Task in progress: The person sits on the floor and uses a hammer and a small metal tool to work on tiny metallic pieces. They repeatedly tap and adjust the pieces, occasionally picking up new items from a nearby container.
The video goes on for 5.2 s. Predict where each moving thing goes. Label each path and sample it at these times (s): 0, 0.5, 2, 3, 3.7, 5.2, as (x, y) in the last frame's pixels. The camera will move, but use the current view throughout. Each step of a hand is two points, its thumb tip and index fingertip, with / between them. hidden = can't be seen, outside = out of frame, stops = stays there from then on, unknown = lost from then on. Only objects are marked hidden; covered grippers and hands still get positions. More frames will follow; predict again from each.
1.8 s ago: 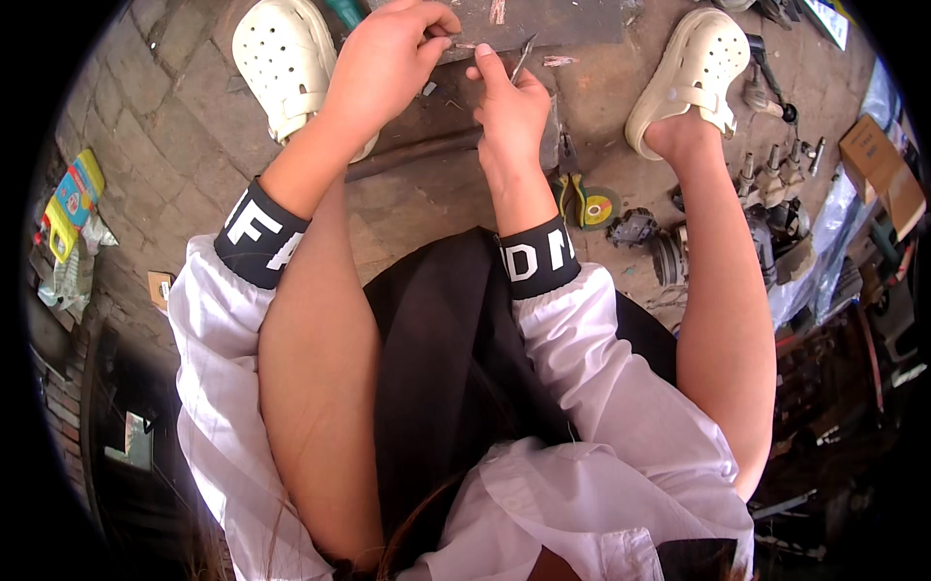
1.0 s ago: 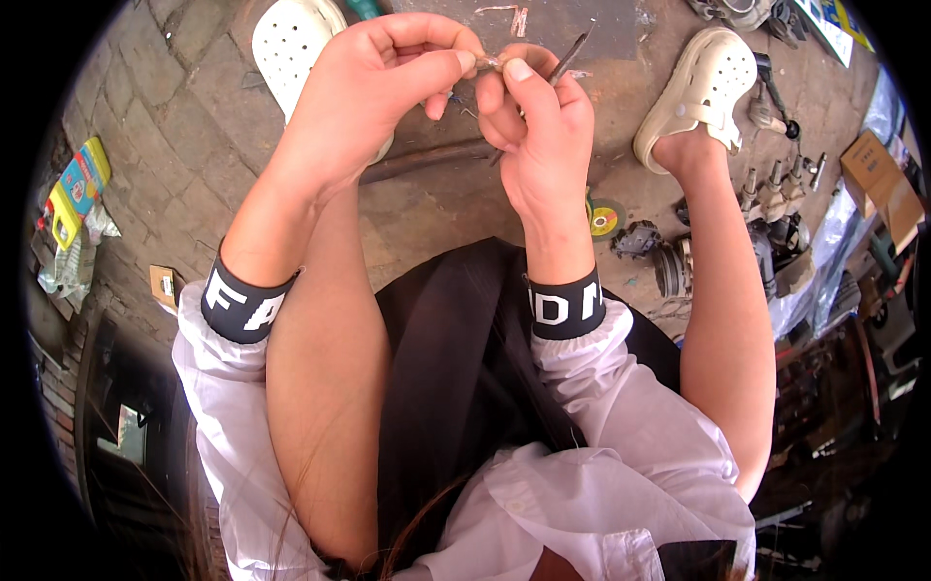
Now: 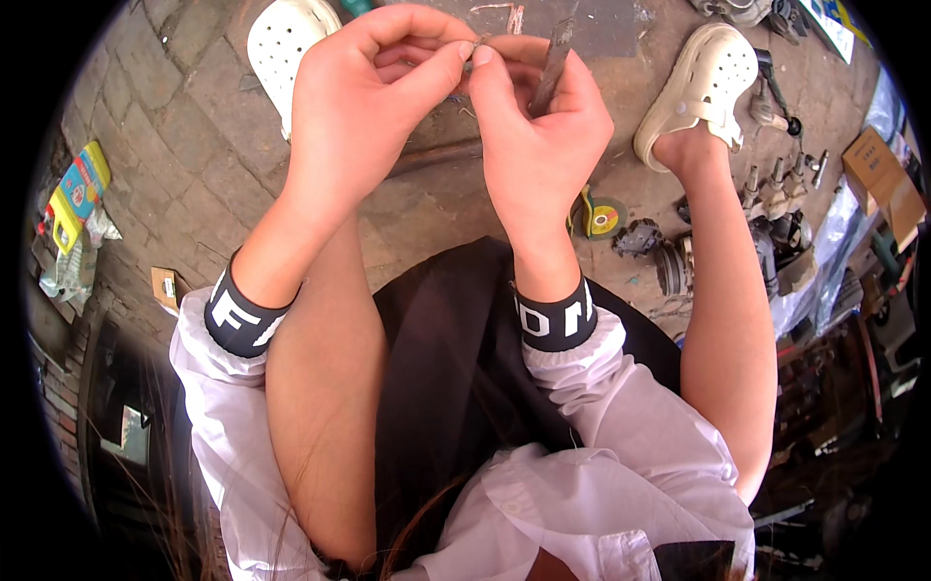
slim metal utility knife: (543, 96) (542, 94) (470, 88) (470, 78) (474, 73) (486, 59)
small copper wire piece: (476, 45) (478, 52) (462, 58) (464, 49) stops
left hand: (458, 51)/(459, 36) (460, 54)/(460, 49) (454, 64)/(442, 69) (451, 55)/(428, 74) (451, 57)/(435, 67) (456, 55)/(438, 67)
right hand: (478, 57)/(488, 55) (485, 59)/(488, 52) (467, 94)/(463, 103) (465, 84)/(458, 97) (475, 82)/(460, 97) (490, 66)/(496, 81)

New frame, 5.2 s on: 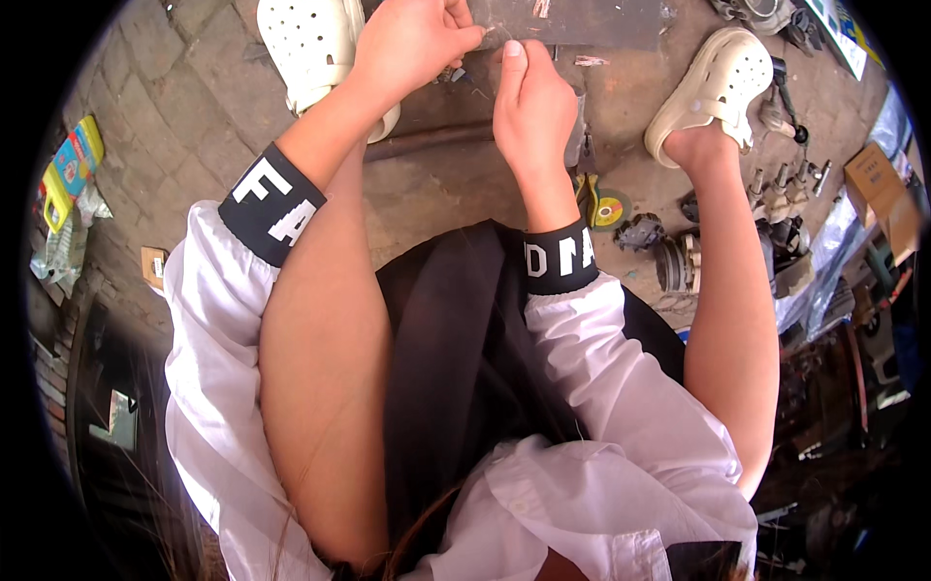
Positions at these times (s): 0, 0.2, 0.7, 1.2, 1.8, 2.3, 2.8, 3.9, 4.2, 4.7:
right hand: (513, 47)/(517, 64) (512, 42)/(525, 53) (507, 41)/(529, 52) (515, 40)/(540, 51) (522, 36)/(548, 39) (514, 34)/(540, 38) (508, 46)/(536, 50) (511, 34)/(534, 39) (507, 41)/(535, 48) (494, 41)/(510, 61)

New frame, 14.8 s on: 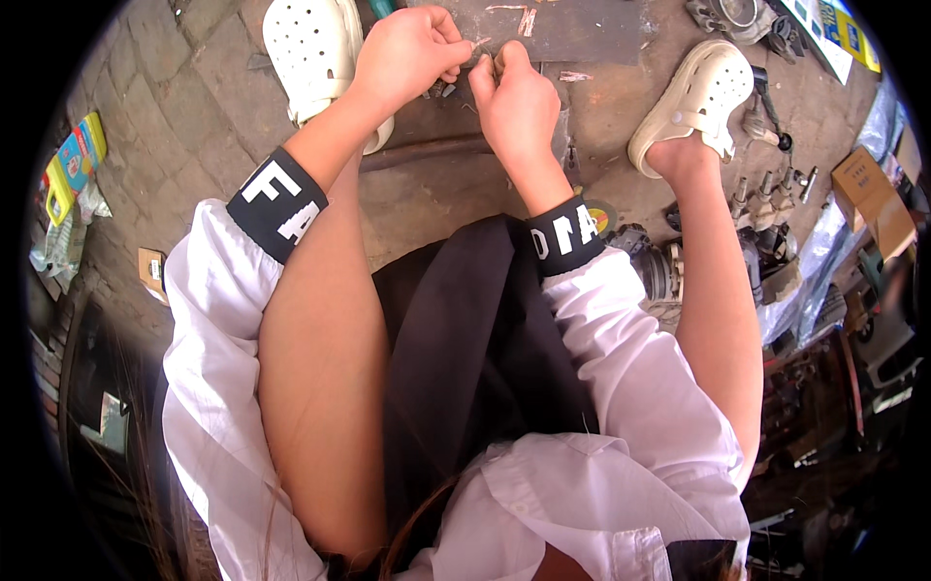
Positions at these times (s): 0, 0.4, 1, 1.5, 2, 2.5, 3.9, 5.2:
slim metal utility knife: (493, 62) (491, 63) (494, 63) (523, 92) (520, 92) (570, 91) (535, 48) (502, 35)
small copper wire piece: (482, 42) (478, 40) (480, 43) (475, 41) (487, 53) (521, 49) (481, 36) (463, 40)
left hand: (464, 47)/(451, 56) (461, 46)/(449, 56) (464, 47)/(451, 57) (459, 44)/(449, 52) (470, 54)/(465, 45) (507, 34)/(511, 38) (468, 43)/(465, 47) (443, 47)/(439, 48)
right hand: (479, 62)/(500, 72) (476, 63)/(501, 73) (481, 62)/(503, 74) (520, 46)/(521, 67) (509, 44)/(507, 60) (549, 21)/(535, 34) (534, 42)/(502, 42) (496, 45)/(508, 34)

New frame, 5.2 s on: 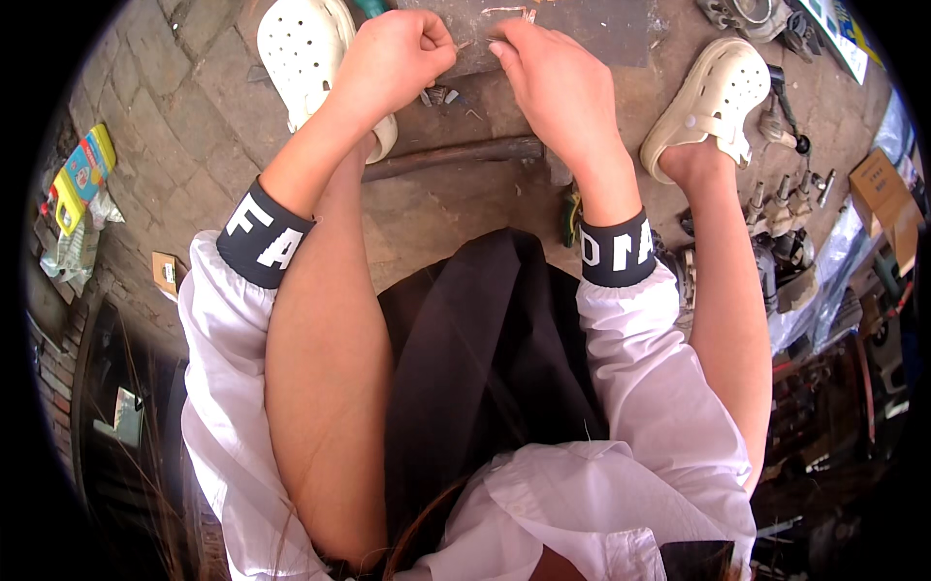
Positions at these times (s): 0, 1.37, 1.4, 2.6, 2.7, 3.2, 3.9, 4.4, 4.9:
slim metal utility knife: (502, 39) (497, 58) (497, 57) (498, 54) (501, 55) (519, 56) (545, 62) (529, 83) (597, 97)
small copper wire piece: (463, 45) (465, 44) (464, 43) (461, 42) (463, 42) (462, 42) (473, 62) (437, 51) hidden
left hand: (442, 54)/(439, 55) (446, 52)/(438, 51) (446, 52)/(438, 51) (445, 54)/(435, 51) (446, 53)/(436, 50) (448, 54)/(439, 51) (454, 75)/(451, 77) (394, 63)/(400, 65) unknown
right hand: (496, 50)/(508, 39) (486, 63)/(504, 55) (487, 62)/(505, 55) (486, 59)/(501, 52) (491, 58)/(507, 52) (496, 50)/(518, 42) (487, 29)/(481, 70) (486, 14)/(455, 44) (606, 10)/(569, 8)

